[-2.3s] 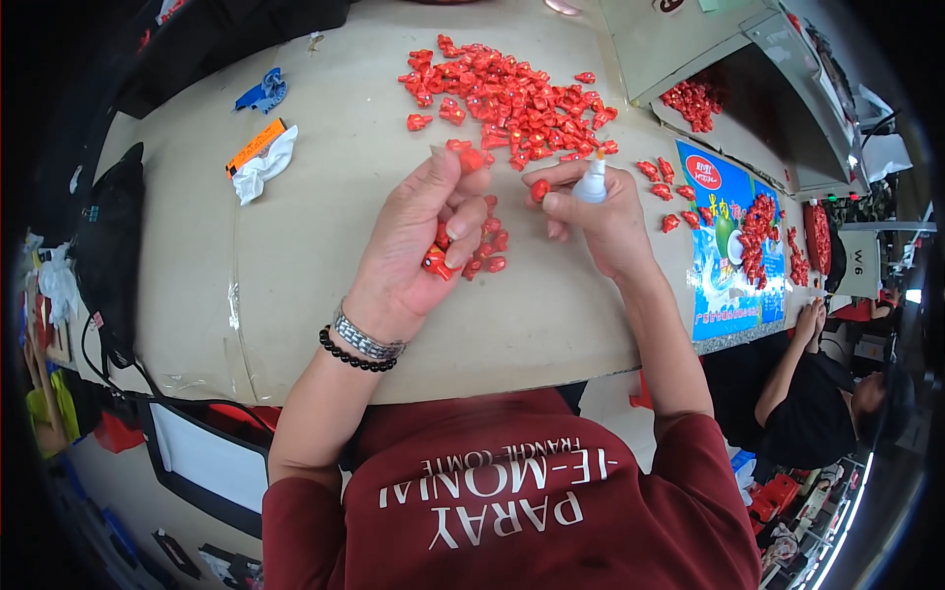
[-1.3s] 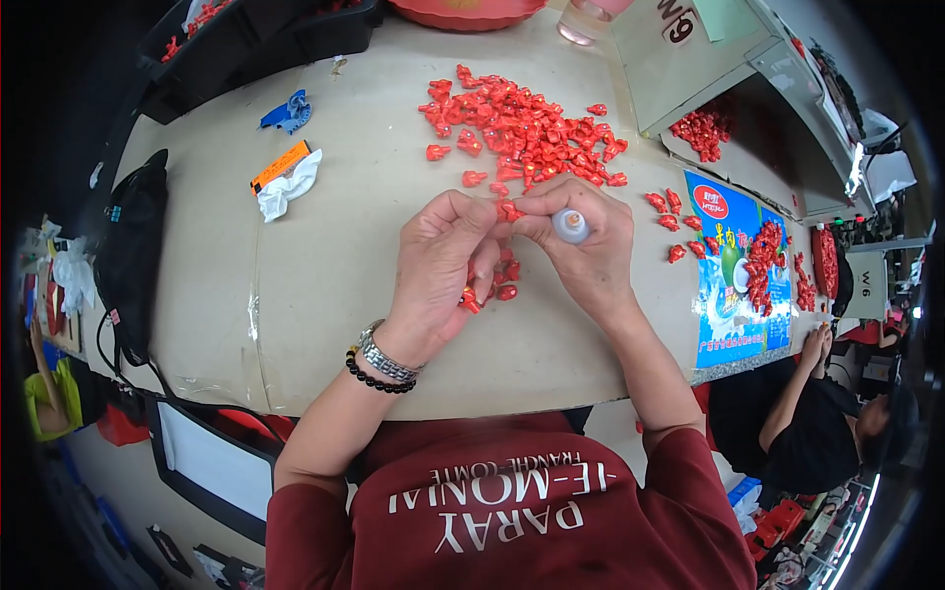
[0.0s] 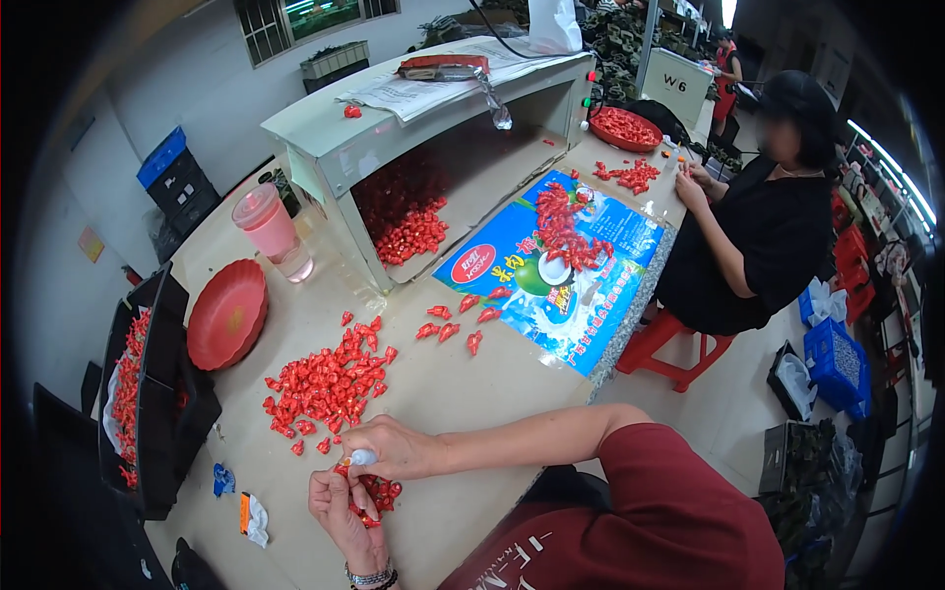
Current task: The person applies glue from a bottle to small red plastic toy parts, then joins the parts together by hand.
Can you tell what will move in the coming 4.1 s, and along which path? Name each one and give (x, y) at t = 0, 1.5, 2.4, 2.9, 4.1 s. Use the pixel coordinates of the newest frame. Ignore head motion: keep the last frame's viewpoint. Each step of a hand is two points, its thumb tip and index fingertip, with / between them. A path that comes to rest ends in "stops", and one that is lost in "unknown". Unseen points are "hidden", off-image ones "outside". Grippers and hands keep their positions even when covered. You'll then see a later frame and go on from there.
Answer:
white glue bottle with orange tip: (362, 459) (356, 442) (461, 304) (338, 408) (350, 448)
handful of red plastic parts: (366, 516) (353, 515) (327, 497) (340, 508) (353, 508)
left hand: (330, 472)/(341, 480) (313, 471)/(324, 462) (306, 478)/(306, 457) (288, 474)/(313, 464) (308, 468)/(328, 466)
right hand: (351, 472)/(360, 459) (341, 454)/(348, 441) (440, 318)/(441, 299) (338, 431)/(322, 398) (358, 455)/(348, 442)

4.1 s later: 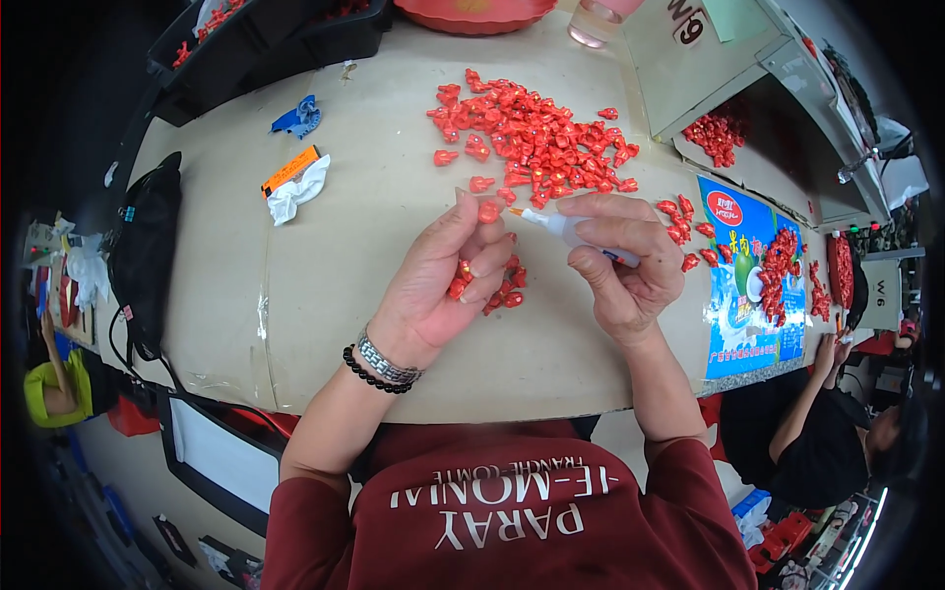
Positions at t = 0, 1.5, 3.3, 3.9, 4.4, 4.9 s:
white glue bottle with orange tip: (576, 232) (569, 231) (566, 239) (565, 245) (588, 228) (629, 164)
red plastic toy part with stem: (489, 211) (489, 211) (483, 204) (488, 213) (492, 215) (471, 192)
left hand: (457, 190)/(488, 213) (463, 193)/(481, 211) (459, 189)/(485, 191) (460, 191)/(489, 203) (467, 193)/(497, 201) (444, 183)/(476, 191)
right hand: (569, 245)/(589, 225) (558, 249)/(578, 232) (553, 258)/(576, 241) (547, 264)/(570, 243) (573, 242)/(595, 228) (605, 169)/(613, 139)

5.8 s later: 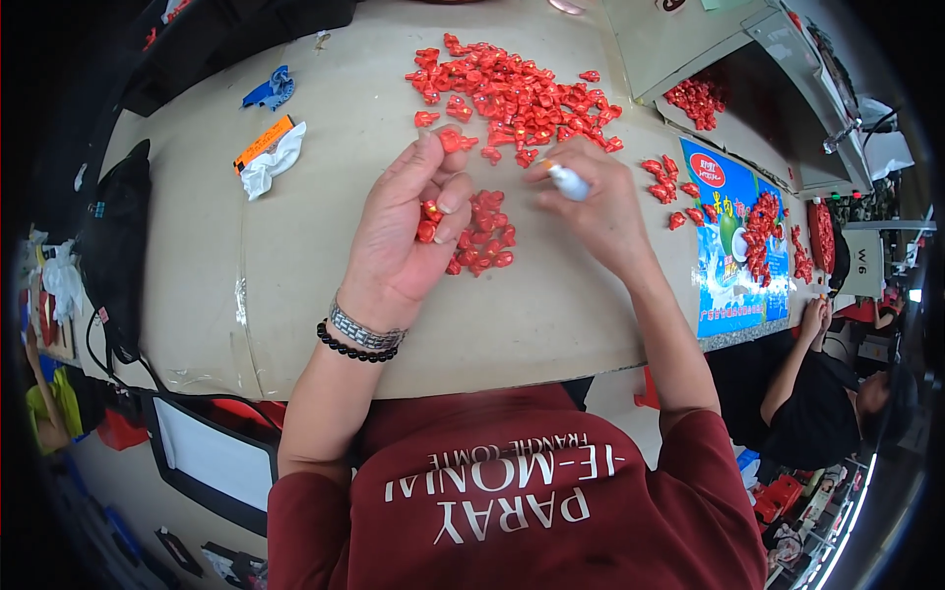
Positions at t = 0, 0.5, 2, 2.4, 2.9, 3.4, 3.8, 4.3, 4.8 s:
white glue bottle with orange tip: (570, 183) (562, 168) (559, 182) (552, 193) (551, 198) (671, 123) (727, 179) (563, 134) (551, 144)
handful of red plastic parts: (428, 223) (424, 223) hidden hidden hidden (394, 205) (416, 195) (429, 217) (441, 227)
red plastic toy part with stem: (453, 140) (447, 139) (496, 177) (494, 184) (495, 183) hidden hidden hidden hidden
small red plastic toy part: hidden (520, 180) (506, 179) (502, 186) (503, 186) hidden hidden hidden hidden
left hand: (422, 135)/(449, 143) (414, 135)/(443, 144) (484, 172)/(487, 179) (488, 182)/(488, 189) (492, 182)/(491, 191) (375, 121)/(431, 115) (408, 140)/(440, 128) (442, 147)/(468, 137) (444, 145)/(469, 140)
right hand: (541, 199)/(536, 173) (517, 196)/(523, 175) (509, 193)/(524, 172) (502, 197)/(519, 189) (497, 200)/(527, 186) (630, 121)/(634, 120) (706, 178)/(713, 177) (537, 155)/(536, 105) (531, 160)/(534, 116)

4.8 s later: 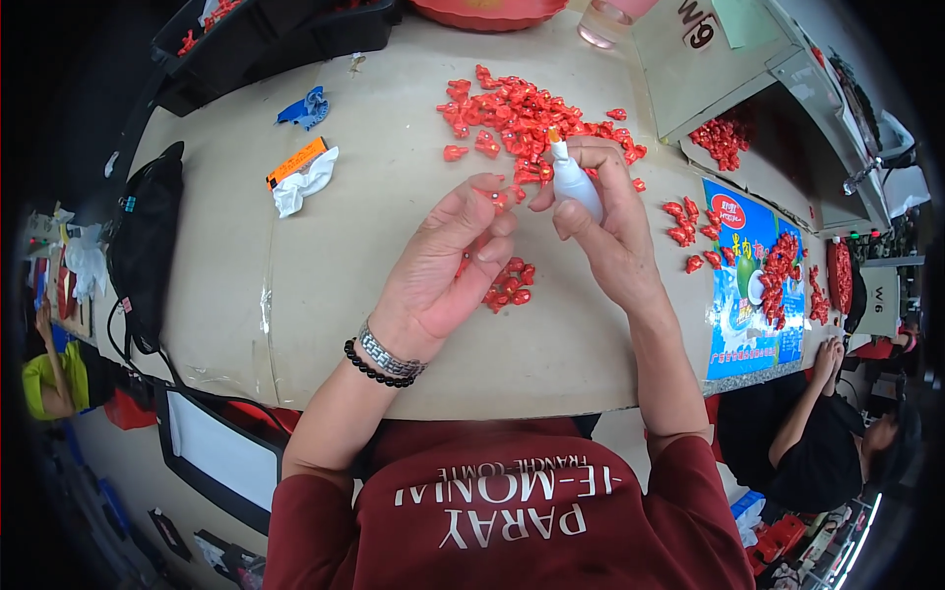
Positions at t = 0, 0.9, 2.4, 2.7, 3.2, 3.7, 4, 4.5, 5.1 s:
white glue bottle with orange tip: (574, 187) (574, 223) (579, 218) (582, 219) (581, 219) (579, 220) stops
handful of red plastic parts: (464, 263) (464, 267) hidden hidden (466, 241) stops
left hand: (472, 184)/(496, 179) (453, 178)/(477, 224) (457, 180)/(478, 202) (452, 179)/(479, 198) (452, 178)/(480, 188) (457, 177)/(480, 179) stops
right hand: (555, 202)/(560, 159) (576, 236)/(582, 221) (578, 228)/(588, 219) (580, 227)/(590, 218) (579, 227)/(590, 218) (576, 230)/(587, 221) (578, 235)/(590, 222) stops

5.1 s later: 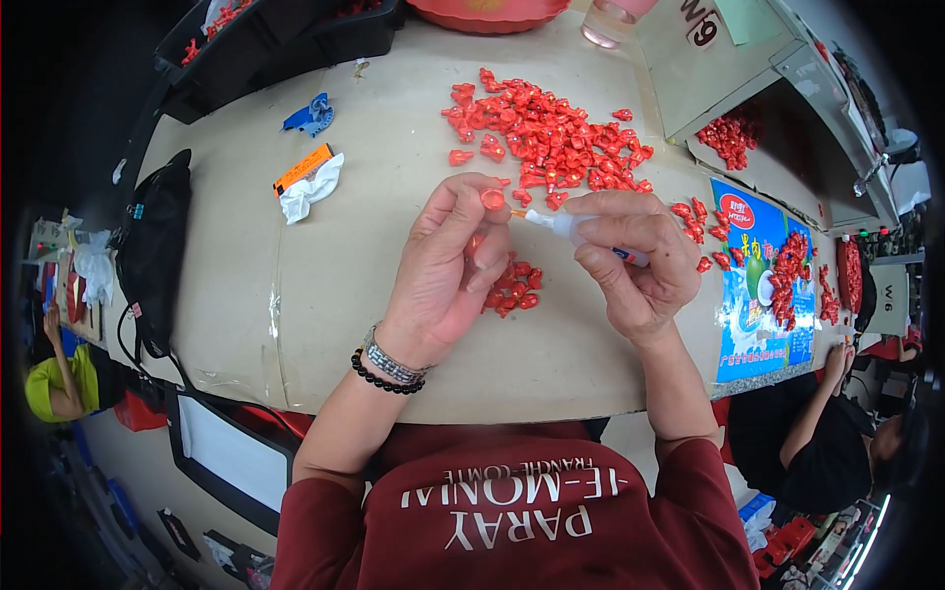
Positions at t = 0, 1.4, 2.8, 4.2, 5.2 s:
white glue bottle with orange tip: (583, 230) (595, 196) (623, 208) (598, 311) (597, 243)
handful of red plastic parts: (474, 246) (435, 226) hidden (480, 274) hidden
red plastic toy part with stem: (492, 199) (445, 160) (532, 212) (531, 235) (533, 217)
small red plastic toy part: hidden (540, 206) (557, 210) (546, 241) (549, 220)
left hand: (464, 184)/(489, 186) (407, 158)/(438, 163) (520, 217)/(528, 203) (513, 228)/(515, 239) (511, 212)/(512, 223)
right hand: (580, 242)/(590, 230) (535, 214)/(538, 189) (567, 205)/(572, 197) (549, 261)/(565, 264) (545, 231)/(558, 211)

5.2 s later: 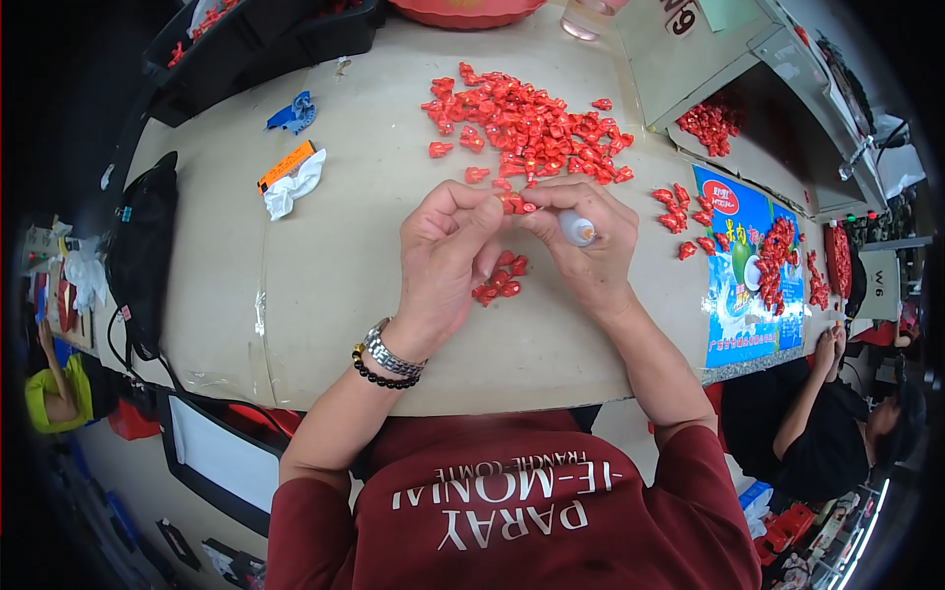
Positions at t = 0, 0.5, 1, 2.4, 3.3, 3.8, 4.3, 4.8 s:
white glue bottle with orange tip: (576, 227) (567, 254) (567, 252) (625, 163) (606, 217) (589, 222) (580, 223) (581, 221)
small red plastic toy part: (527, 206) (517, 224) (521, 224) hidden hidden hidden hidden hidden
left hand: (489, 199)/(490, 210) (499, 222)/(495, 229) (503, 221)/(495, 231) (458, 179)/(503, 182) (469, 192)/(497, 206) (468, 191)/(504, 211) stops
right hand: (524, 217)/(536, 197) (515, 232)/(530, 220) (521, 231)/(534, 220) (605, 178)/(611, 128) (605, 219)/(625, 202) (573, 239)/(597, 217) (563, 242)/(586, 220) (563, 239)/(587, 216)

